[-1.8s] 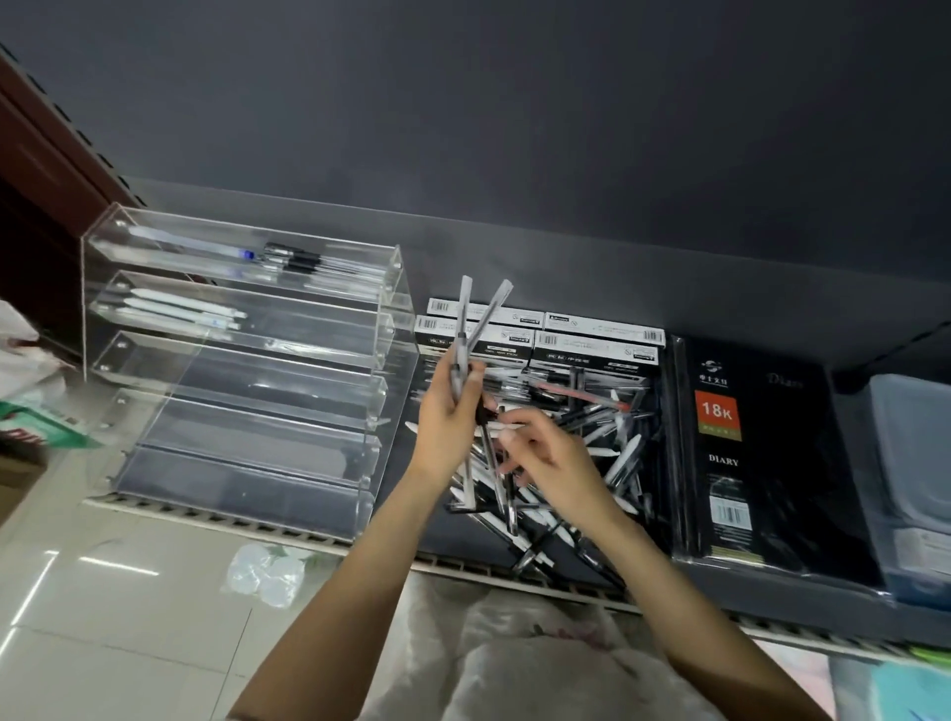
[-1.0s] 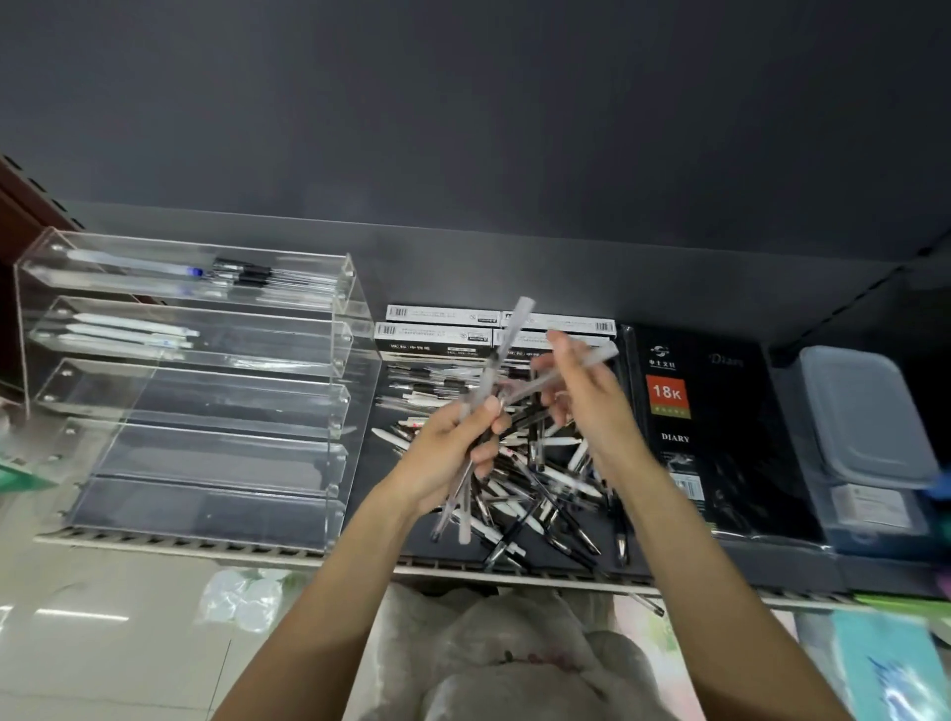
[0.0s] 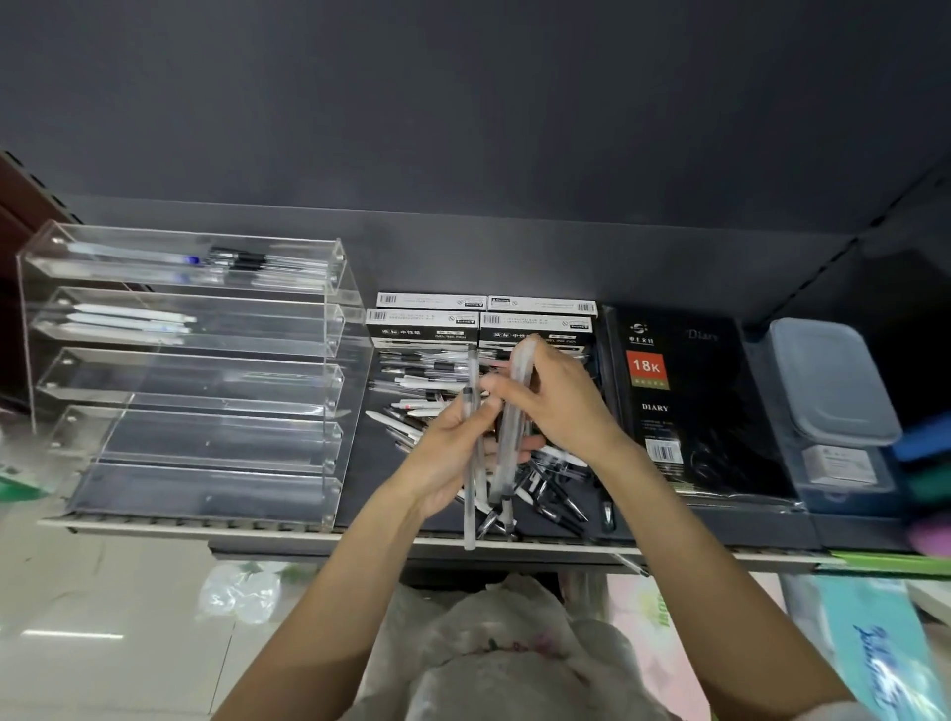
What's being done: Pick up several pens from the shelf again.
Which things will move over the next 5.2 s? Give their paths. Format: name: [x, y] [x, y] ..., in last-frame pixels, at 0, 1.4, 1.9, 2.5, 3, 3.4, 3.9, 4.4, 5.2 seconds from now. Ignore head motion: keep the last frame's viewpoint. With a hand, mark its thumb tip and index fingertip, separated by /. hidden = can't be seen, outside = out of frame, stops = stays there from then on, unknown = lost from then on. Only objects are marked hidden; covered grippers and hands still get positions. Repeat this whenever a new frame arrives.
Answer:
bunch of translucent pens: [495, 428] [470, 378] [478, 396] [314, 452] [88, 457] outside [15, 347] [43, 302] [36, 309]
left hand: [500, 399]/[525, 394] [464, 366]/[479, 351] [484, 398]/[487, 387] [331, 443]/[351, 427] [106, 442]/[122, 429] outside/[12, 380] [12, 324]/[38, 317] [42, 277]/[67, 261] [32, 278]/[67, 271]
right hand: [480, 374]/[514, 379] [549, 363]/[550, 353] [536, 405]/[536, 398] [388, 456]/[381, 451] [138, 455]/[133, 446] [155, 256]/[157, 249] [98, 239]/[104, 236] [110, 261]/[101, 251] [48, 252]/[70, 258]

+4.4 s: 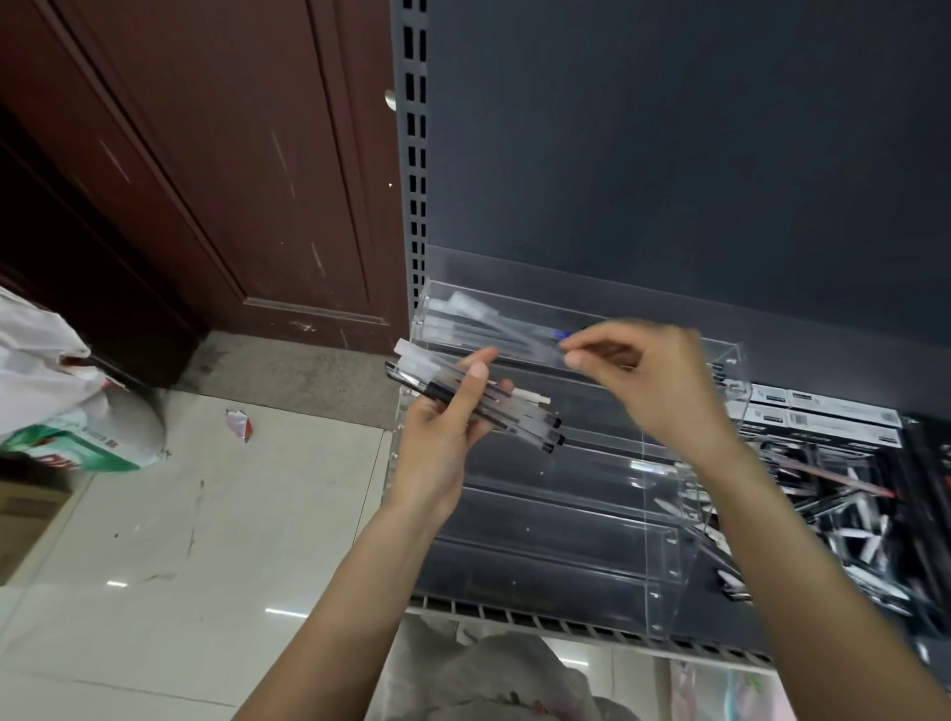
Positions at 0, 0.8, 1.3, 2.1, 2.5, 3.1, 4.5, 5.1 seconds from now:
bunch of translucent pens: [475, 394] [465, 400] [474, 423] [469, 410] [457, 430] [476, 406] hidden hidden
left hand: [482, 366]/[499, 348] [472, 367]/[492, 357] [473, 381]/[495, 370] [471, 361]/[494, 359] [450, 370]/[480, 378] [496, 372]/[513, 382] [742, 634]/[759, 626] [785, 662]/[832, 609]
right hand: [563, 360]/[558, 348] [501, 343]/[497, 343] [560, 320]/[557, 314] [499, 425]/[498, 414] [549, 328]/[545, 329] [535, 431]/[530, 408] outside/[850, 708] [904, 658]/[912, 617]

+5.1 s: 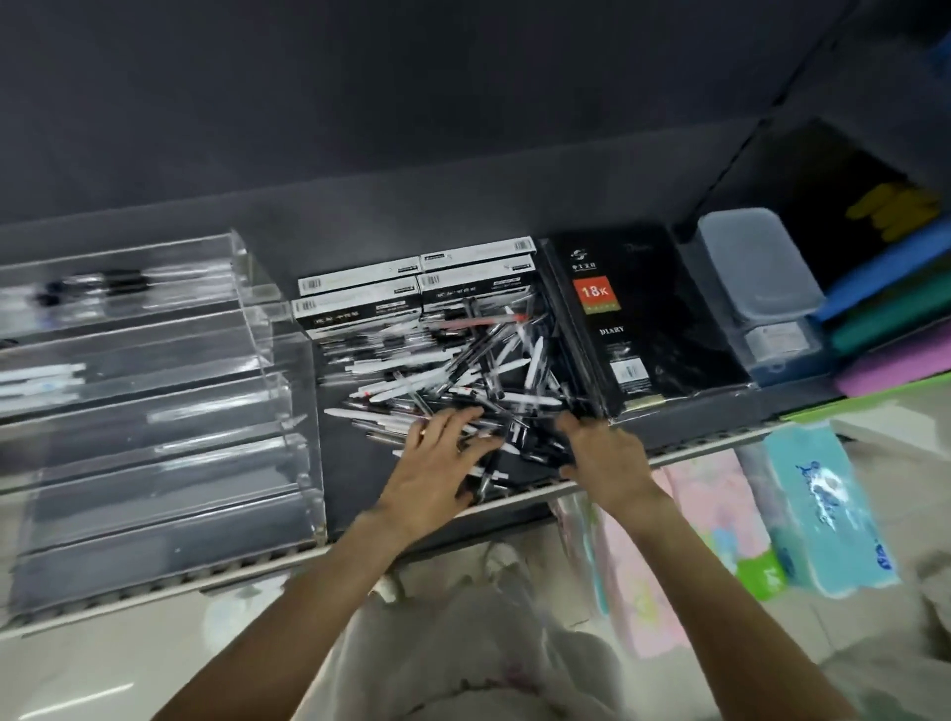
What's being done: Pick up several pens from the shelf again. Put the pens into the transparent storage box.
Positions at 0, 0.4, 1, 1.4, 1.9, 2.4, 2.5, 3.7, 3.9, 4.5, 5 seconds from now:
bunch of black-capped pens: hidden hidden hidden [483, 391] [493, 337] [488, 328] [483, 328] [456, 331] [452, 336] [426, 354] [436, 337]
white pen: hidden hidden hidden hidden hidden hidden hidden hidden hidden [421, 381] [436, 364]
left hand: [464, 507]/[492, 442] [460, 464]/[487, 420] [476, 440]/[455, 411] [466, 459]/[448, 437] [468, 344]/[460, 338] [478, 340]/[490, 319] [476, 338]/[487, 323] [461, 334]/[468, 316] [460, 344]/[468, 332] [431, 346]/[448, 346] [438, 328]/[443, 316]
right hand: [558, 457]/[562, 419] [514, 429]/[520, 396] [500, 422]/[508, 406] [505, 403]/[516, 396] [511, 343]/[507, 358] [482, 329]/[487, 340] [477, 333]/[478, 337] [464, 297]/[494, 313] [459, 306]/[466, 300] [519, 272]/[525, 261] [480, 358]/[477, 342]

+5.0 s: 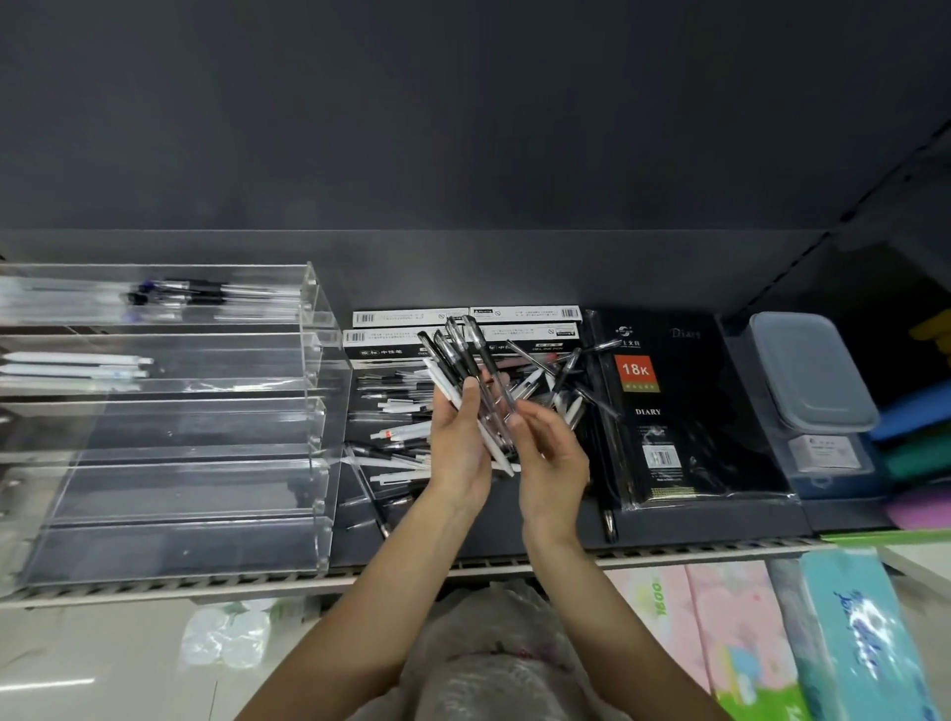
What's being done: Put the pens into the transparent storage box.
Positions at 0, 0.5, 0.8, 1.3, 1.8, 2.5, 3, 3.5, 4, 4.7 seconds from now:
bunch of black-capped pens: [473, 389] [474, 400] [466, 395] [457, 401] [498, 435] [384, 474] [94, 501] outside outside outside
white pen: [468, 416] [467, 422] [460, 418] [484, 446] [567, 461] [409, 449] [159, 469] [76, 384] [95, 349] [81, 355]
left hand: [476, 381]/[483, 371] [483, 391]/[491, 373] [480, 386]/[491, 374] [469, 389]/[474, 373] [509, 435]/[522, 416] [405, 457]/[424, 445] [127, 488]/[170, 468] outside/[30, 452] outside/[8, 437] outside
right hand: [512, 418]/[512, 402] [508, 423]/[507, 411] [502, 442]/[522, 424] [533, 489]/[530, 480] [566, 396]/[555, 393] [438, 448]/[445, 421] [155, 516]/[157, 523] [87, 416]/[90, 424] [125, 354]/[116, 347] outside/[4, 435]

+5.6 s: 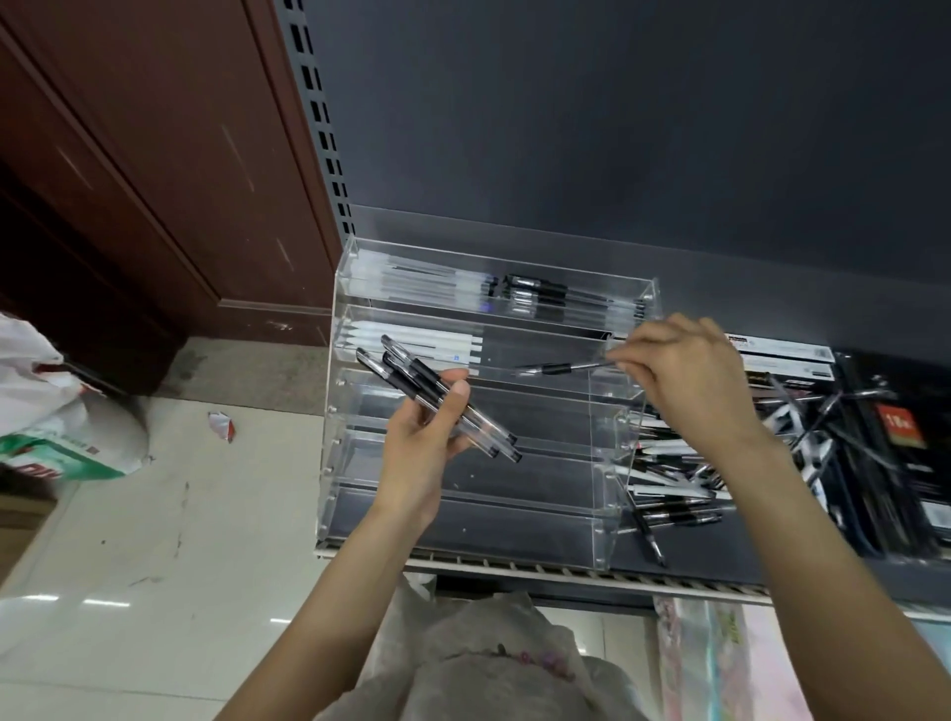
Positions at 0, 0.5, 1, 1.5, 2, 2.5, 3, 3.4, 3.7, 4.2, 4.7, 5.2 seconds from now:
bunch of black-capped pens: [441, 398] [445, 392] [472, 397] [444, 407] [455, 390] [434, 398] [450, 387] hidden hidden hidden hidden hidden
black-capped clear pen: [565, 367] [540, 378] [542, 381] hidden hidden hidden hidden hidden hidden hidden hidden hidden
black-capped clear pen: hidden hidden [541, 338] [545, 368] [546, 370] hidden hidden hidden hidden hidden hidden hidden
black-capped clear pen: hidden hidden hidden hidden hidden hidden hidden [614, 332] [580, 343] [570, 356] stops
left hand: [463, 383]/[471, 373] [472, 377]/[477, 367] [498, 382]/[506, 358] [465, 386]/[471, 377] [495, 375]/[504, 369] [475, 384]/[480, 385] [500, 374]/[508, 373] [515, 364]/[507, 349] [513, 372]/[503, 357] [509, 366]/[502, 354] [528, 366]/[531, 342] [647, 544]/[699, 473]
right hand: [621, 367]/[610, 360] [626, 372]/[582, 354] [585, 382]/[574, 363] [597, 363]/[587, 364] [505, 435]/[508, 418] [594, 363]/[592, 362] [555, 381]/[548, 360] [689, 339]/[686, 337] [660, 365]/[646, 361] [634, 384]/[620, 382] [669, 382]/[649, 356] [702, 559]/[708, 495]

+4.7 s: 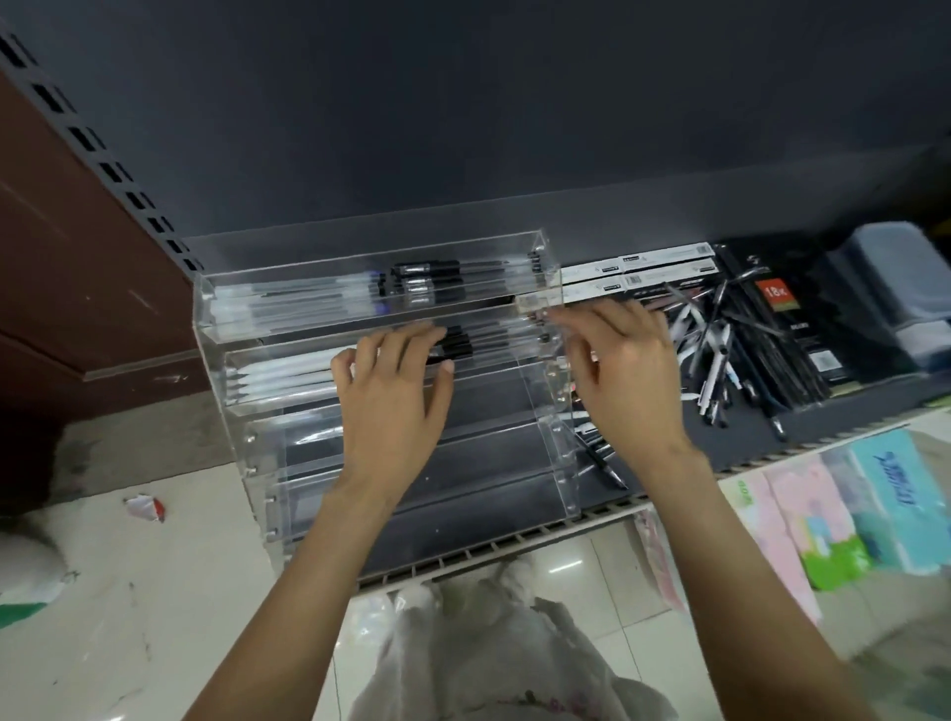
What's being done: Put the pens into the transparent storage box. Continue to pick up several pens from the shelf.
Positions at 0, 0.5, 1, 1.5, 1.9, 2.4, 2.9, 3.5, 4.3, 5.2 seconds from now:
bunch of black and white pens: hidden hidden [624, 423] [630, 412] [636, 404] [648, 363] [706, 345] [673, 354] [700, 364] [679, 430]
left hand: [444, 359]/[440, 331] [608, 477]/[633, 397] [612, 453]/[604, 421] [617, 430]/[601, 398] [633, 426]/[612, 393] [646, 375]/[621, 381] [715, 350]/[703, 364] [662, 337]/[685, 325] [707, 375]/[715, 378] [676, 417]/[685, 397]
right hand: [583, 330]/[557, 310] [657, 469]/[646, 411] [656, 445]/[641, 411] [667, 441]/[653, 401] [671, 439]/[667, 397] [683, 427]/[693, 373] [750, 292]/[735, 284] [735, 349]/[729, 335] [711, 277]/[698, 294] [639, 409]/[640, 401]

